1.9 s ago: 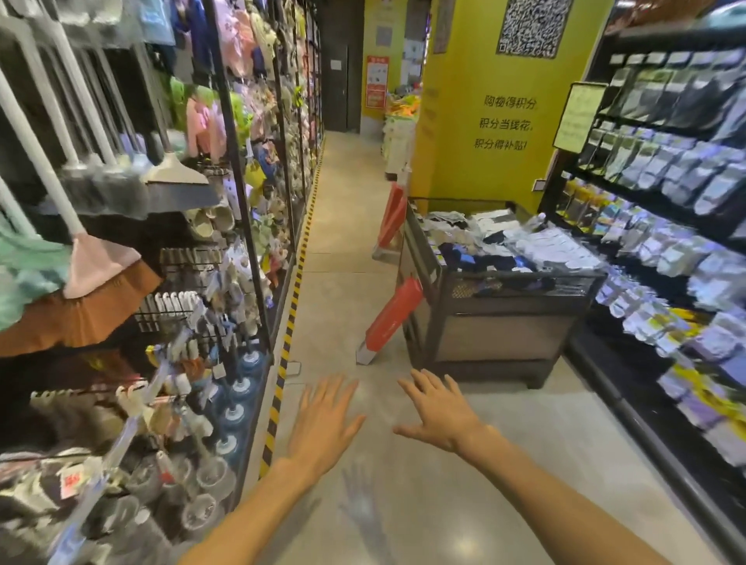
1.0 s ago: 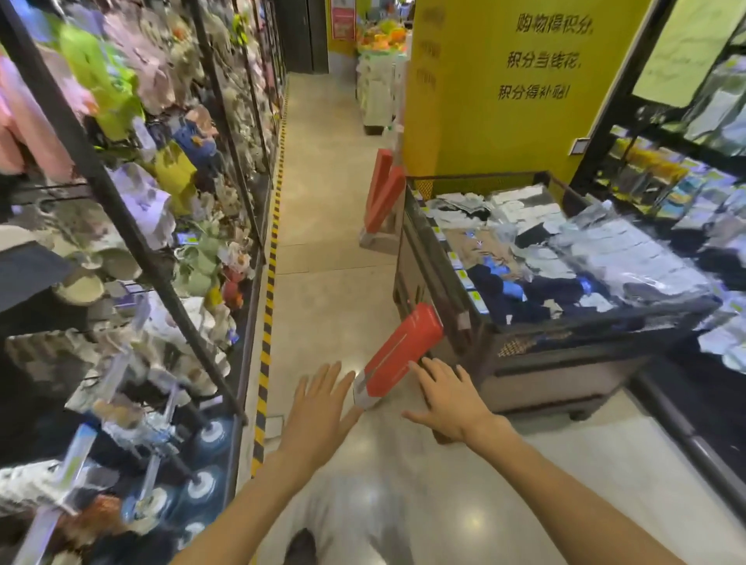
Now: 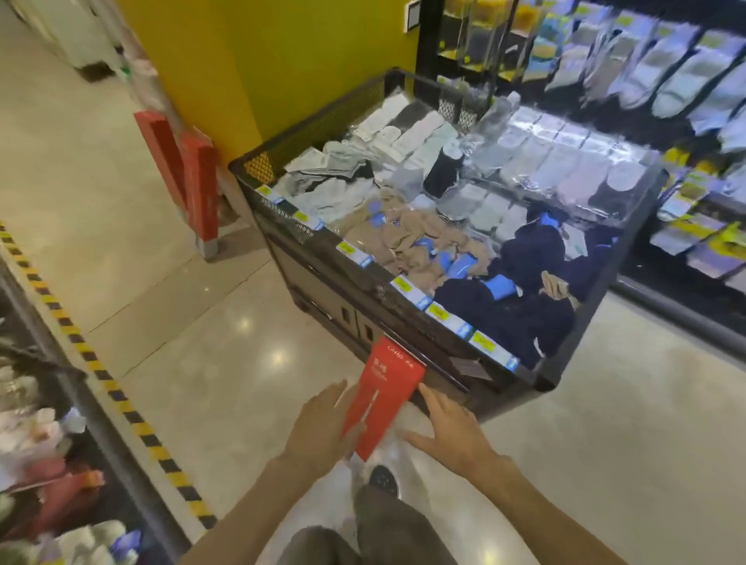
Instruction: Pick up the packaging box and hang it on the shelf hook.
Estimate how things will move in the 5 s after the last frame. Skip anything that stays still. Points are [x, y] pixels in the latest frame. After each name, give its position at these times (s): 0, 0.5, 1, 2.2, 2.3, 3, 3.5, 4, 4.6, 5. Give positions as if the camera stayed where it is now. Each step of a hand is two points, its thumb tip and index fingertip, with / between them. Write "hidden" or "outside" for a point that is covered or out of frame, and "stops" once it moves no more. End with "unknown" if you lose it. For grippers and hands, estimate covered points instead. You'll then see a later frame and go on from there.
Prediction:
red mop packaging box: [382, 396] [382, 396] [392, 399] [390, 404] [395, 406] [614, 534] outside hidden hidden hidden
left hand: [368, 420]/[356, 385] [365, 377]/[359, 354] [375, 379]/[384, 352] [365, 396]/[371, 356] [368, 397]/[378, 354] [637, 560]/[683, 463] outside unknown
right hand: [401, 430]/[421, 380] [392, 383]/[418, 363] [395, 393]/[426, 382] [389, 396]/[424, 374] [396, 400]/[433, 376] outside unknown

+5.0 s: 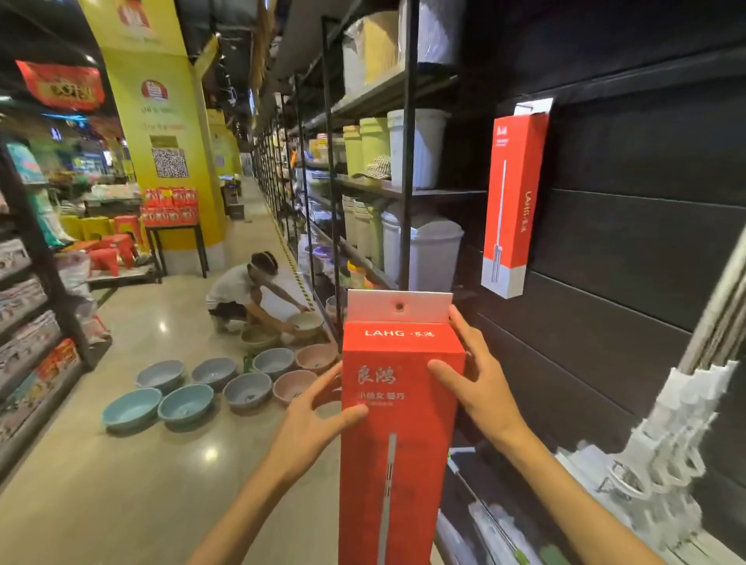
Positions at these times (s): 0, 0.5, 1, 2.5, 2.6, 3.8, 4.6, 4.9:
red mop packaging box: [394, 431] [404, 318] [422, 253] [437, 160] [437, 160] [473, 182] [483, 186] [473, 192]
left hand: [369, 405]/[351, 358] [382, 284]/[381, 263] [406, 224]/[412, 213] [428, 137]/[444, 131] [428, 137]/[445, 132] [470, 139]/[483, 143] [478, 141]/[492, 146] [476, 158]/[470, 144]
right hand: [429, 362]/[448, 306] [422, 259]/[443, 231] [437, 205]/[460, 184] [456, 110]/[471, 85] [456, 110]/[467, 86] [495, 118]/[511, 103] [503, 121]/[530, 101] [500, 144]/[532, 124]

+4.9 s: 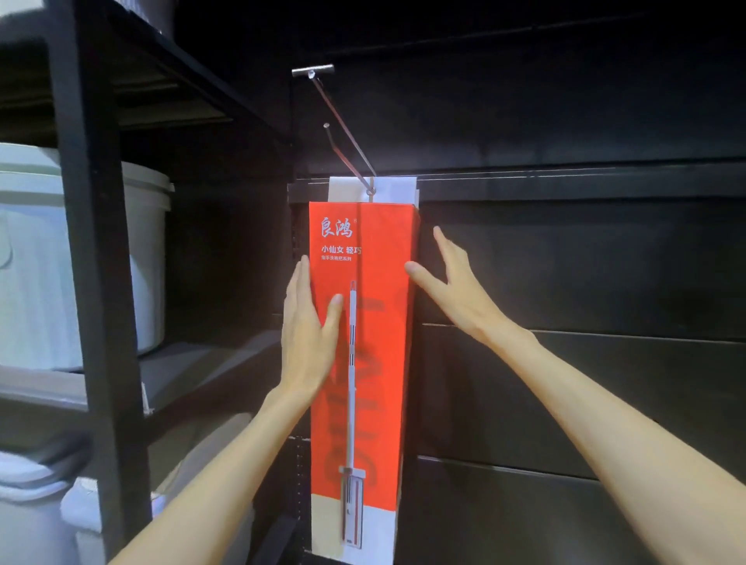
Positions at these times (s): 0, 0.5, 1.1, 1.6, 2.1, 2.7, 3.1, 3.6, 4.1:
left hand: [340, 291]/[305, 258] [430, 536]/[422, 479] outside unknown
right hand: [408, 263]/[439, 226] [500, 546]/[527, 446] unknown

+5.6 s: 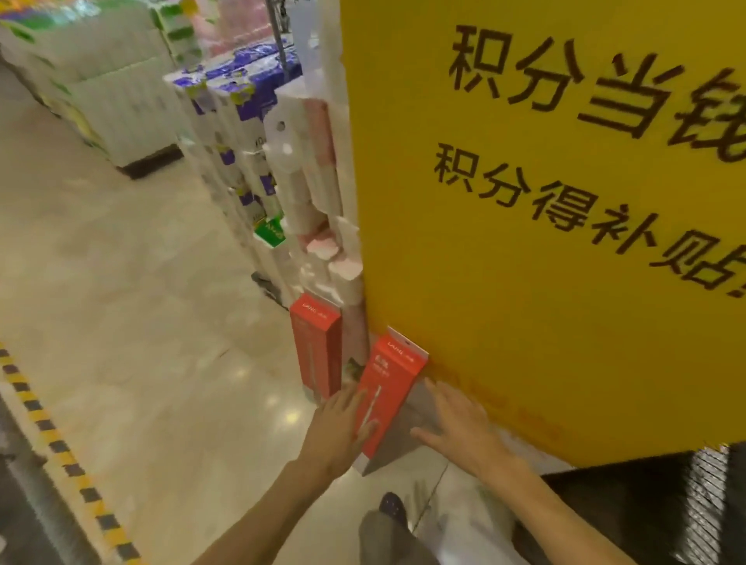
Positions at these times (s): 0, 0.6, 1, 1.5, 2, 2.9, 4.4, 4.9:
red mop packaging box: [386, 396] [391, 395] [395, 400] [394, 405] [416, 399] outside hidden hidden
left hand: [379, 414]/[371, 385] [369, 377]/[372, 352] [374, 383]/[382, 354] [371, 387]/[380, 360] [390, 381]/[401, 346] outside unknown
right hand: [409, 427]/[427, 373] [395, 368]/[417, 349] [393, 372]/[416, 358] [393, 382]/[412, 366] [416, 385]/[444, 360] unknown

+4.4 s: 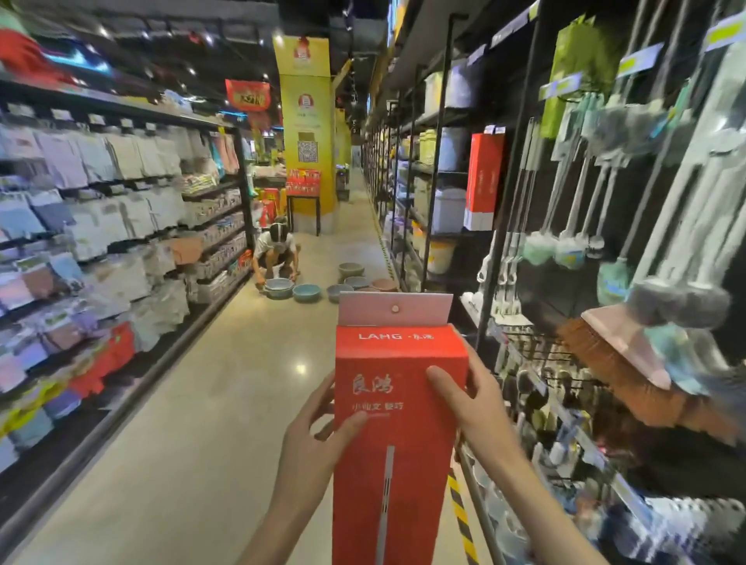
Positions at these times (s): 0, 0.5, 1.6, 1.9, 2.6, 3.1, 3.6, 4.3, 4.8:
red mop packaging box: [393, 433] [367, 300] [378, 218] [390, 210] [417, 188] [433, 171] [436, 157] [447, 157] [454, 161]
left hand: [365, 414]/[342, 371] [350, 272]/[340, 260] [369, 205]/[367, 199] [382, 197]/[381, 194] [410, 178]/[415, 177] [427, 166]/[433, 164] [437, 148]/[444, 147] [447, 145]/[454, 146] [455, 145]/[463, 146]
right hand: [433, 366]/[444, 319] [381, 247]/[398, 226] [386, 195]/[395, 185] [395, 188]/[405, 181] [421, 172]/[431, 165] [433, 156]/[445, 148] [440, 139]/[450, 129] [455, 135]/[465, 128] [464, 137]/[473, 129]

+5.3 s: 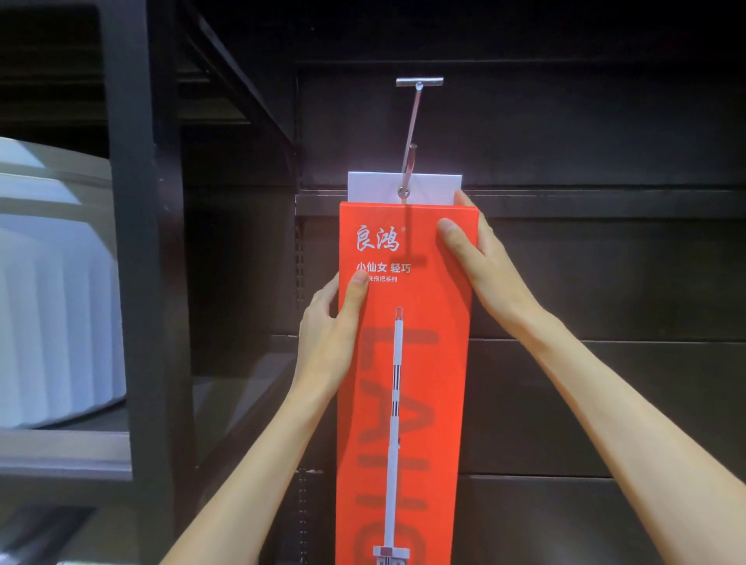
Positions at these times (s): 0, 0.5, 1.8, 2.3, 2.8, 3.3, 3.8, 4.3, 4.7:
red mop packaging box: [401, 370] [397, 416] hidden hidden hidden hidden hidden hidden hidden
left hand: [362, 267]/[365, 270] [381, 339]/[326, 292] unknown
right hand: [441, 221]/[450, 187] [471, 326]/[504, 274] unknown

